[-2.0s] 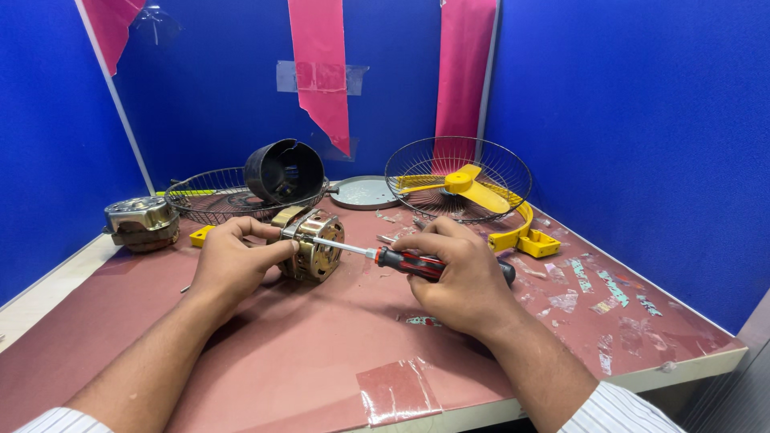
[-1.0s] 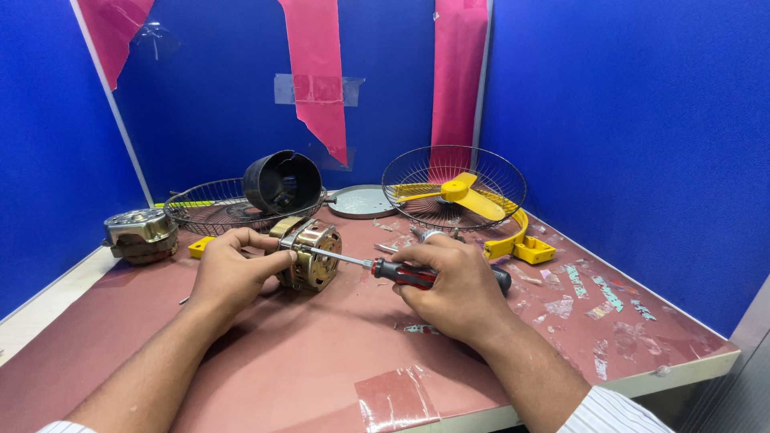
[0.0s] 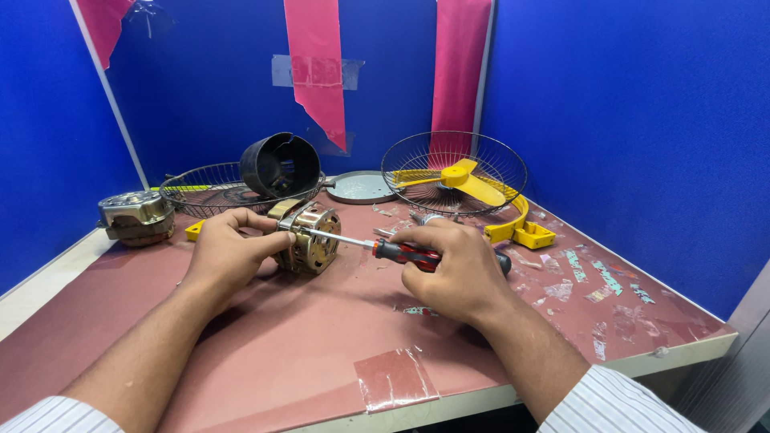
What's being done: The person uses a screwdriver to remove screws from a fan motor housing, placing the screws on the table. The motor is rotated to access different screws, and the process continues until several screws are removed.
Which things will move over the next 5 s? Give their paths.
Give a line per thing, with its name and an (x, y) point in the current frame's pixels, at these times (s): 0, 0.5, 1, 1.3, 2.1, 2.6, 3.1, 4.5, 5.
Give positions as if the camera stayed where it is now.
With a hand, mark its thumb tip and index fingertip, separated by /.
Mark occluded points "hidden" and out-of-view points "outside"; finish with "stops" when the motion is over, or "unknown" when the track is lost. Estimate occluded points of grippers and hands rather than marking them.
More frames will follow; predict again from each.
right hand: (410, 265)/(397, 238) (407, 266)/(401, 243) (400, 271)/(395, 244) (392, 264)/(393, 243) (394, 272)/(394, 235) (391, 264)/(398, 238) (391, 266)/(399, 241) (403, 273)/(385, 237) (402, 261)/(389, 238)

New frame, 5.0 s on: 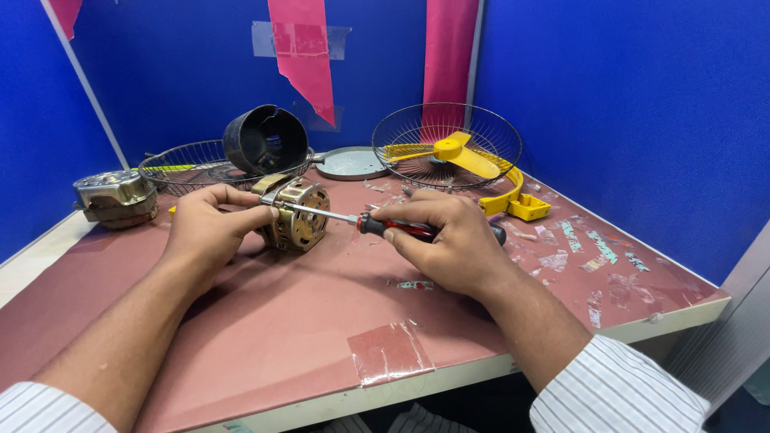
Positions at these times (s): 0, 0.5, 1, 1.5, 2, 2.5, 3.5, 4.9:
right hand: (393, 236)/(378, 213) (397, 244)/(373, 211) (395, 256)/(381, 224) (386, 257)/(375, 223) (394, 232)/(381, 216) (389, 248)/(376, 212) (389, 254)/(394, 212) (390, 237)/(381, 216)

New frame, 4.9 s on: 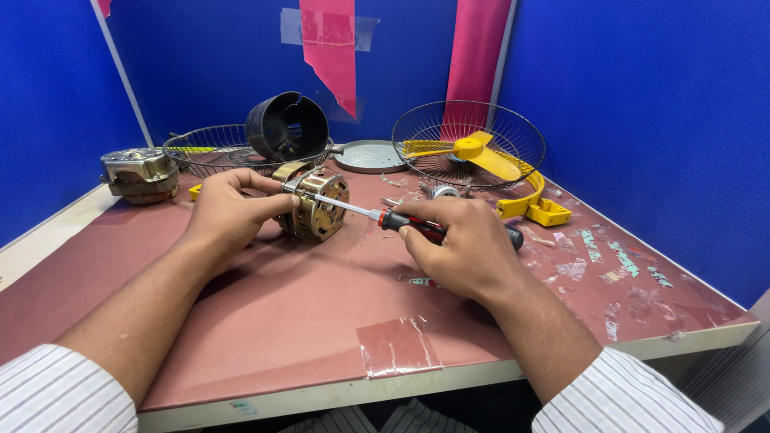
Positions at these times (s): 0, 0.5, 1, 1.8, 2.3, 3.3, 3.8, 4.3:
left hand: (294, 202)/(283, 194) (293, 202)/(283, 194) (295, 205)/(283, 194) (297, 205)/(283, 193) (298, 204)/(286, 193) (285, 189)/(284, 192) (281, 186)/(282, 183) (276, 183)/(277, 181)
right hand: (406, 232)/(399, 210) (405, 243)/(399, 210) (394, 234)/(401, 209) (410, 245)/(411, 214) (393, 230)/(399, 221) (406, 248)/(409, 214) stops

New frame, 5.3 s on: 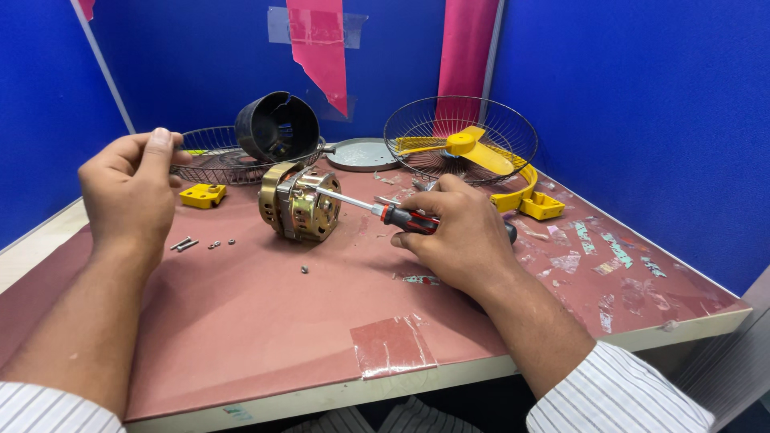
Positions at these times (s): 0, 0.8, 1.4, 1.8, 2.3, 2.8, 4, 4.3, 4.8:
left hand: (166, 130)/(180, 140) (277, 256)/(281, 246) (214, 238)/(216, 223) (195, 216)/(204, 202) (218, 217)/(229, 205) (294, 200)/(298, 183) (309, 196)/(309, 183) (314, 198)/(311, 189) (302, 192)/(299, 183)

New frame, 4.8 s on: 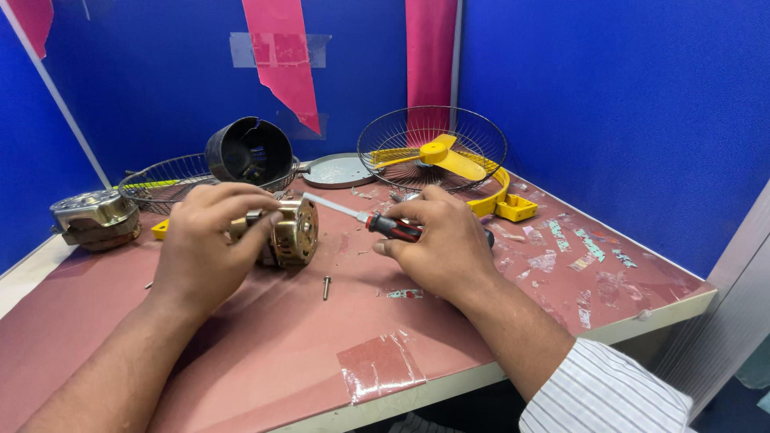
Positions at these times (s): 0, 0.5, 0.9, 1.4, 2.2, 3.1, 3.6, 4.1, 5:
red and black screwdriver: (379, 224) (408, 188) (403, 196) (402, 196) (399, 196) (405, 193) (427, 179) (384, 226) (294, 199)
brass-colored fan motor: (279, 231) (277, 223) (277, 223) (277, 223) (277, 223) (277, 223) (277, 223) (277, 223) (265, 223)
long silver screw: (326, 287) (326, 290) (330, 281) (304, 260) (178, 239) (181, 282) stops
left hand: (276, 215)/(272, 206) (325, 280)/(321, 261) (326, 285)/(335, 261) (294, 256)/(299, 248) (163, 245)/(160, 229) (141, 275)/(138, 263) (143, 248)/(132, 243) (133, 211)/(126, 209) (254, 266)/(258, 248)
right hand: (375, 249)/(386, 216) (403, 202)/(412, 200) (397, 211)/(412, 199) (394, 211)/(408, 199) (394, 213)/(407, 199) (399, 207)/(410, 196) (418, 194)/(427, 187) (404, 240)/(397, 222) (270, 253)/(279, 226)

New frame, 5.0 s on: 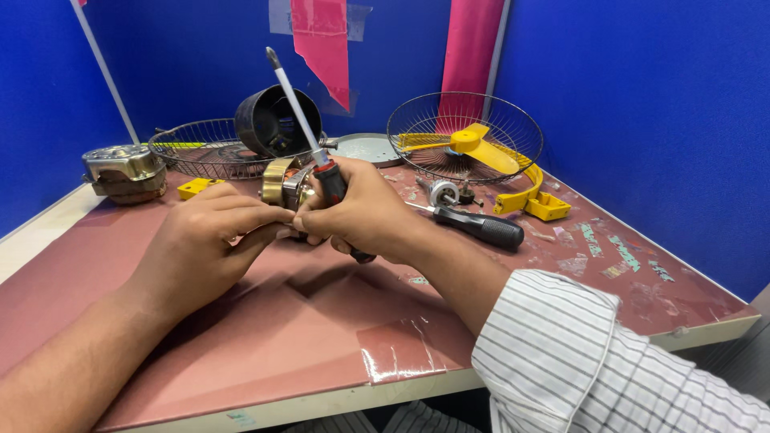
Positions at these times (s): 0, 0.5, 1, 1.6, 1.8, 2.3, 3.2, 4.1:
red and black screwdriver: (326, 172) (320, 197) (322, 202) (323, 204) (325, 202) (324, 200) (375, 160) (373, 174)
brass-colored fan motor: (295, 192) (301, 195) (298, 195) (298, 200) (299, 202) (297, 198) (290, 209) (317, 209)
long silver screw: hidden (183, 210) (176, 243) (177, 245) (178, 244) (179, 243) hidden hidden
left hand: (280, 235)/(286, 217) (176, 212)/(168, 203) (161, 241)/(152, 232) (156, 251)/(159, 239) (158, 250)/(159, 235) (162, 247)/(156, 236) (295, 200)/(295, 172) (265, 161)/(316, 169)
right hand: (297, 223)/(308, 197) (318, 216)/(310, 180) (321, 220)/(312, 184) (320, 219)/(325, 203) (321, 219)/(323, 201) (318, 217)/(322, 196) (356, 168)/(358, 175) (353, 176)/(353, 191)

